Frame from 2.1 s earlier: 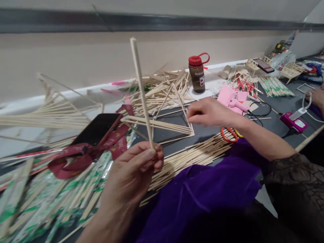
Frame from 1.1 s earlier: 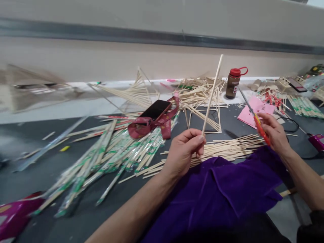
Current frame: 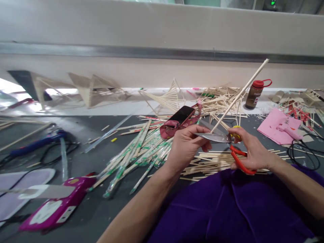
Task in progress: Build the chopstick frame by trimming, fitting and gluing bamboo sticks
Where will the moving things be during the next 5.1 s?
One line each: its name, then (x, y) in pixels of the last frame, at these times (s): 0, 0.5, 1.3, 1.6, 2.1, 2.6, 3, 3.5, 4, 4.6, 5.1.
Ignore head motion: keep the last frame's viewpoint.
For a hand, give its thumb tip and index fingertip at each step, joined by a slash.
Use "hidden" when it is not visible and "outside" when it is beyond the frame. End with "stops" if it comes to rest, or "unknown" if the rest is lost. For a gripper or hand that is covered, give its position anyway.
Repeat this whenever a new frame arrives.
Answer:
single bamboo chopstick: (237, 99) (238, 108) (242, 114) (242, 112) (244, 112) (244, 114) (244, 114) (245, 115) (248, 116) (246, 118) (245, 119)
scissors with red and yellow handles: (229, 142) (231, 142) (232, 145) (232, 145) (232, 146) (233, 146) (234, 147) (233, 147) (234, 147) (234, 149) (236, 151)
left hand: (215, 134)/(210, 136) (217, 138)/(212, 141) (220, 143)/(216, 145) (219, 144)/(217, 143) (219, 143)/(217, 145) (220, 146)/(221, 148) (223, 147)/(219, 150) (223, 146)/(219, 147) (224, 145)/(221, 150) (226, 146)/(223, 152) (228, 147)/(219, 160)
right hand: (229, 166)/(228, 132) (230, 168)/(225, 134) (231, 156)/(223, 139) (231, 153)/(224, 140) (231, 155)/(224, 139) (228, 164)/(224, 137) (229, 167)/(223, 141) (228, 163)/(224, 140) (229, 168)/(224, 139) (229, 170)/(222, 139) (232, 172)/(221, 142)

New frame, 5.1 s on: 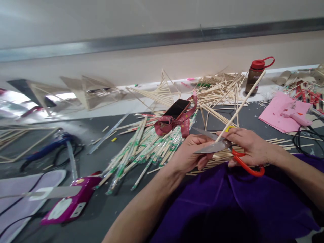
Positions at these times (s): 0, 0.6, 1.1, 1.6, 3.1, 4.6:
single bamboo chopstick: (239, 108) (236, 106) (232, 106) (234, 107) (240, 99) (245, 108)
left hand: (218, 143)/(212, 156) (215, 145)/(213, 146) (218, 147)/(214, 151) (219, 150)/(215, 154) (218, 144)/(211, 145) (218, 144)/(214, 147)
right hand: (228, 168)/(215, 136) (224, 156)/(219, 134) (227, 155)/(217, 138) (228, 156)/(218, 139) (231, 149)/(220, 135) (224, 163)/(219, 135)

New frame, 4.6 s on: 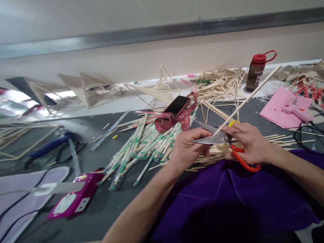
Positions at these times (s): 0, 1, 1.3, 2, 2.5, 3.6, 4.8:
single bamboo chopstick: (245, 103) (246, 100) (248, 104) (254, 129) (276, 141) (269, 134) (268, 130)
scissors with red and yellow handles: (229, 141) (229, 140) (230, 143) (229, 157) (239, 170) (239, 166) (240, 155)
left hand: (218, 139)/(214, 142) (221, 146)/(214, 141) (219, 145)/(216, 143) (227, 159)/(223, 163) (235, 170)/(235, 167) (218, 202)/(220, 176) (227, 158)/(230, 157)
right hand: (224, 158)/(219, 131) (224, 160)/(220, 130) (225, 162)/(218, 132) (224, 179)/(217, 145) (234, 185)/(227, 152) (236, 187)/(226, 150) (233, 173)/(228, 141)

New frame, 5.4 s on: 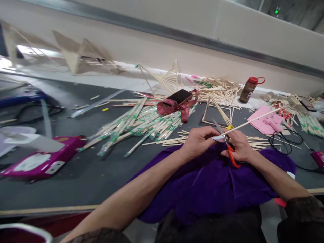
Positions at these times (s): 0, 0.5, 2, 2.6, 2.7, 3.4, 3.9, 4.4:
single bamboo chopstick: (249, 122) (245, 123) (245, 119) (244, 120) (244, 120) (245, 118) (243, 117) (249, 111)
right hand: (221, 155)/(220, 131) (221, 153)/(220, 132) (222, 152)/(221, 128) (222, 152)/(221, 129) (222, 151)/(222, 128) (222, 151)/(222, 129) (222, 150)/(222, 130) (224, 146)/(225, 126)

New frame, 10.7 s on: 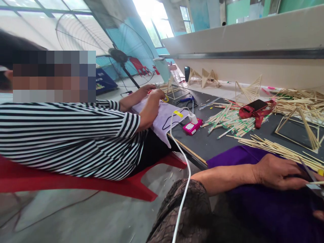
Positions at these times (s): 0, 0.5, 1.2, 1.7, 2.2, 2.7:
single bamboo chopstick: (317, 183) outside outside (323, 133) (320, 135) (313, 136)
scissors with red and yellow handles: hidden (323, 180) (296, 153) (294, 158) (292, 159) (290, 156)
left hand: (304, 189)/(309, 185) (323, 167)/(315, 166) (292, 144)/(287, 144) (295, 146)/(285, 150) (295, 145)/(285, 151) (286, 144)/(281, 148)

